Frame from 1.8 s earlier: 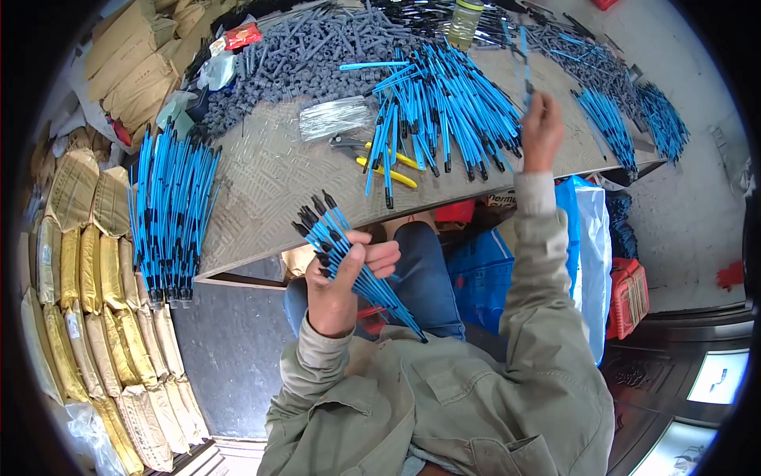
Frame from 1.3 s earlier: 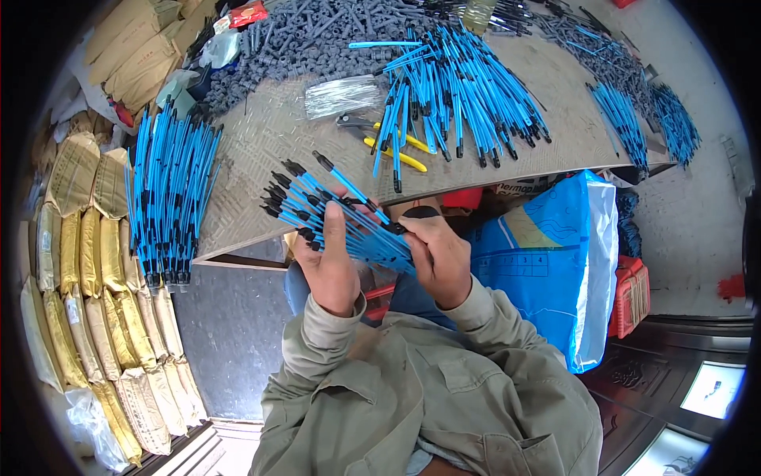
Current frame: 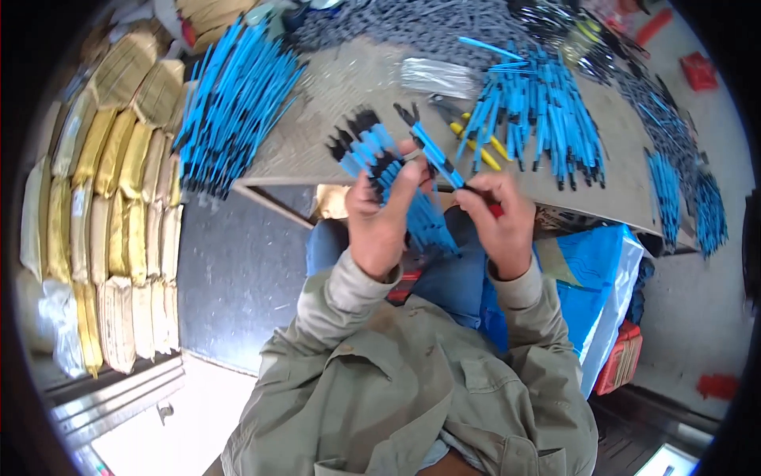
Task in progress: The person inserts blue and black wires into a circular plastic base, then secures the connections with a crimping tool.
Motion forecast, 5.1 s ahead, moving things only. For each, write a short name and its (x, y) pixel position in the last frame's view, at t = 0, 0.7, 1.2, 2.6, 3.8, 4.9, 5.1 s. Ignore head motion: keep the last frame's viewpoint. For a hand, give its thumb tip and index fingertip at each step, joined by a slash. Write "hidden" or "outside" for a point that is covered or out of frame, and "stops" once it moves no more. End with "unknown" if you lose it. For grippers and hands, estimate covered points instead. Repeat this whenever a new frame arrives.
bundle of blue and black ribs: (392, 184) (384, 193) (383, 220) (433, 224) (355, 282) (390, 171) (391, 171)
blue rib with black tips: (479, 145) (479, 145) (501, 167) hidden hidden hidden hidden
left hand: (410, 169)/(403, 146) (393, 185)/(390, 169) (376, 243)/(380, 219) (460, 254)/(467, 236) (381, 249)/(413, 243) (395, 176)/(413, 169) (393, 171)/(412, 166)
right hand: (463, 195)/(472, 189) (431, 192)/(432, 186) (475, 141)/(481, 135) (475, 209)/(449, 172) (460, 195)/(359, 173) (429, 73)/(434, 75) (440, 70)/(441, 70)

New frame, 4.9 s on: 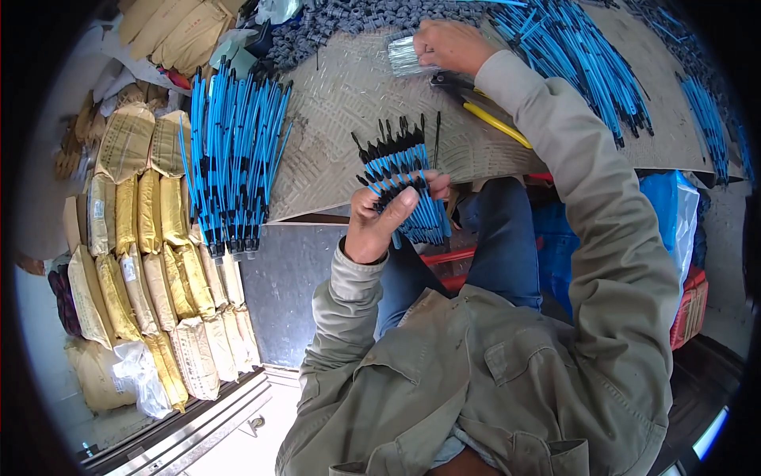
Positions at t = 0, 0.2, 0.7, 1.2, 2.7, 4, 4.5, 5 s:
thin silver wire: hidden (418, 47) (431, 166) (429, 161) (411, 178) (407, 171) (407, 174) (401, 176)
left hand: (410, 191)/(430, 173) (405, 186)/(428, 170) (403, 194)/(417, 172) (401, 195)/(411, 170) (388, 186)/(386, 218) (398, 193)/(411, 187) (401, 197)/(417, 182) (435, 204)/(429, 179)
right hand: (422, 49)/(428, 49) (432, 43)/(433, 42) (466, 170)/(457, 163) (466, 163)/(443, 149) (445, 169)/(430, 158) (441, 170)/(426, 158) (444, 168)/(425, 157) (450, 132)/(420, 101)

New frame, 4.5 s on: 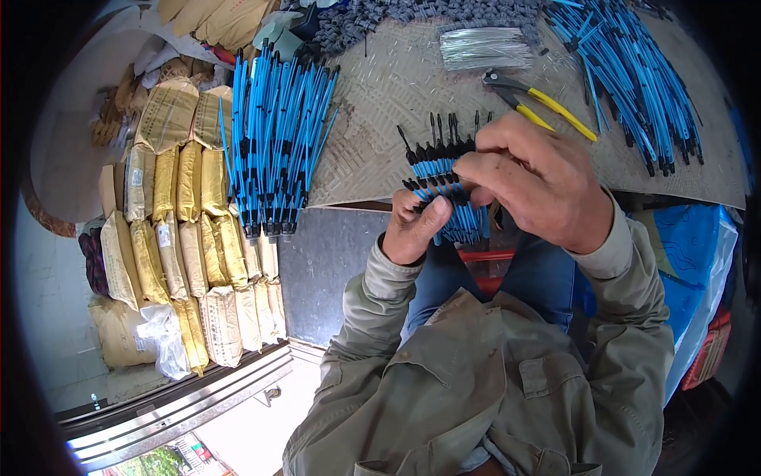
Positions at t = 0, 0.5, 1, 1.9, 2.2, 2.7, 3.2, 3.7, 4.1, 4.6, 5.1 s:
thin silver wire: (449, 177) (445, 174) (422, 182) (422, 164) (438, 167) (437, 161) (421, 170) (425, 172) stops
thin silver wire: hidden hidden hidden hidden hidden (471, 40) (467, 131) (466, 127) (462, 132) (462, 130) (459, 135)
left hand: (443, 198)/(461, 183) (477, 207)/(474, 180) (459, 209)/(452, 176) (477, 199)/(482, 179) (476, 203)/(483, 184) (474, 201)/(483, 185) (470, 205)/(477, 189) (469, 204)/(476, 186) (471, 206)/(478, 187) stops
right hand: (489, 174)/(470, 163) (499, 139)/(468, 104) unknown

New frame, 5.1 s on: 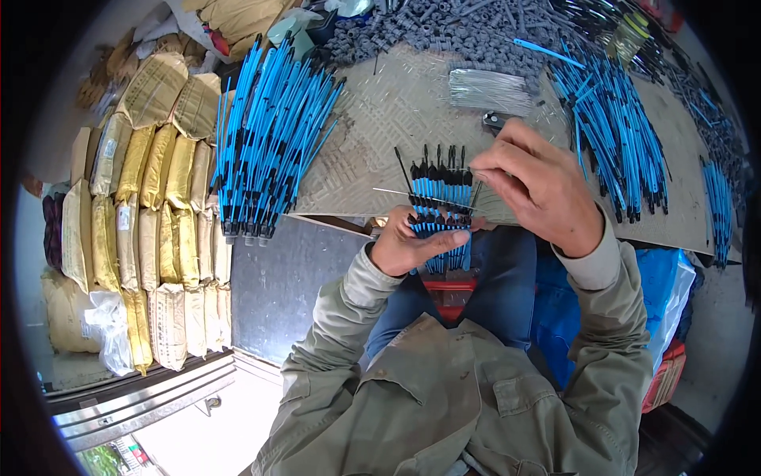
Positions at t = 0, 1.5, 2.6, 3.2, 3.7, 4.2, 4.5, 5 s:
bundle of blue and black ribs: (441, 208) (435, 211) (438, 214) (435, 215) (431, 218) (428, 221) (419, 226) (430, 229)
thin silver wire: (426, 199) (415, 203) (419, 207) (419, 207) (416, 210) (413, 214) (400, 219) (418, 233)
thin silver wire: (468, 170) (458, 177) (453, 178) (437, 178) (431, 175) (427, 184) (420, 196) (426, 205)
left hand: (463, 240)/(472, 216) (455, 239)/(459, 209) (453, 244)/(458, 209) (457, 245)/(464, 214) unknown
right hand: (488, 177)/(487, 166) (467, 184)/(446, 167) (444, 190)/(435, 170) (444, 185)/(437, 169) (436, 182)/(428, 167) (427, 189)/(418, 176) (419, 200)/(408, 185) (420, 187)/(424, 179)

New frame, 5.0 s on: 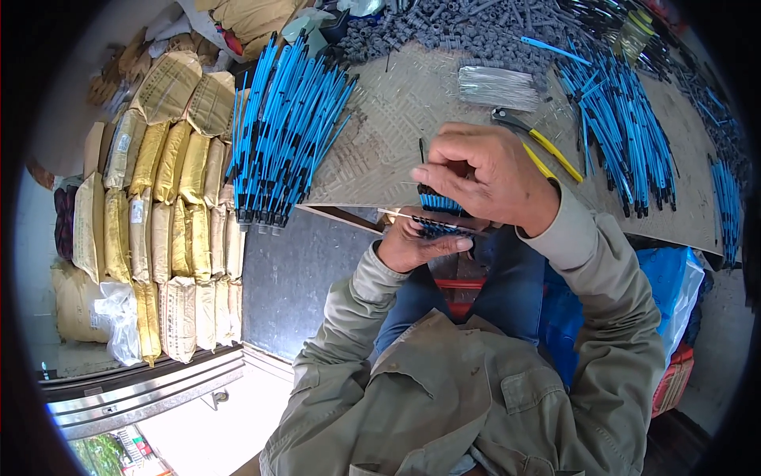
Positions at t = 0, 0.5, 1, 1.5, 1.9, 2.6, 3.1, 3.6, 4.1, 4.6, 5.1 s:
bundle of blue and black ribs: (441, 217) (441, 209) (446, 199) (447, 202) (447, 196) (443, 197) (447, 199) (450, 204) (446, 202) (452, 209) (448, 204)
thin silver wire: (429, 220) (430, 218) (427, 200) (423, 198) (440, 193) (437, 184) (440, 180) (438, 190) (437, 201) (431, 228) (420, 224)
thin silver wire: (438, 190) (440, 185) (438, 162) (432, 163) (434, 151) (428, 146) (434, 148) (432, 154) (419, 169) (457, 190) (452, 188)
left hand: (465, 248)/(474, 226) (460, 246)/(470, 219) (458, 230)/(465, 203) (460, 237)/(464, 205) (480, 226)/(468, 199) (482, 214)/(469, 193) (476, 203)/(466, 195) (469, 207)/(469, 193) (466, 214)/(468, 196) (470, 248)/(480, 234) (467, 249)/(479, 229)
right hand: (432, 173)/(435, 166) (495, 192)/(496, 185) (556, 127)/(607, 92) (568, 124)/(620, 97) (523, 139)/(569, 112) (508, 145)/(530, 99) (508, 160)/(538, 115) (522, 132)/(557, 88) (506, 154)/(510, 107) (481, 207)/(465, 162) unknown

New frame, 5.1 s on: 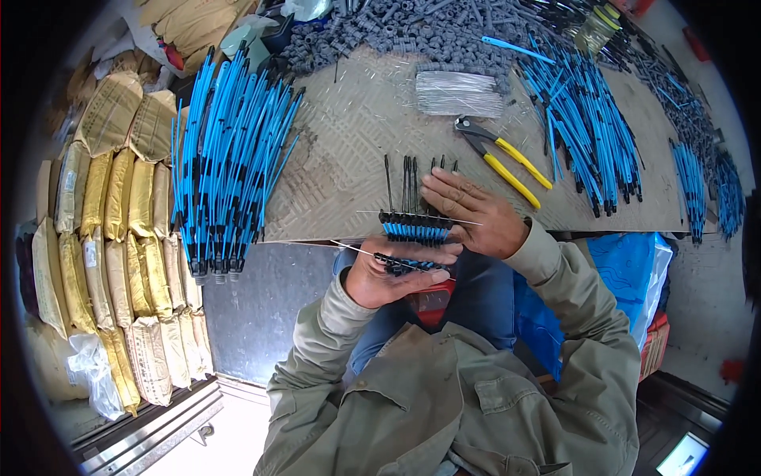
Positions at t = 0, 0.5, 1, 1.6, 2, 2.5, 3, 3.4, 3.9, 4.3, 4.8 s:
bundle of blue and black ribs: (416, 234) (411, 236) (407, 236) (417, 258) (419, 258) (418, 257) (416, 258) (417, 251) (421, 261) (428, 257) (420, 259)
thin silver wire: (388, 259) (379, 264) (378, 262) (405, 325) (406, 327) (403, 304) (399, 281) (396, 257) (412, 270) (416, 275) (409, 273)
thin silver wire: (419, 217) (412, 223) (410, 219) (430, 298) (430, 303) (433, 270) (429, 252) (422, 234) (435, 247) (437, 252) (419, 251)
left hand: (441, 280)/(451, 258) (437, 280)/(449, 261) (432, 279)/(447, 258) (431, 316)/(452, 278) (436, 308)/(455, 272) (425, 288)/(444, 262) (422, 312)/(444, 265) (395, 331)/(408, 268) (378, 281)/(395, 222) (385, 257)/(437, 207) (400, 257)/(435, 207)

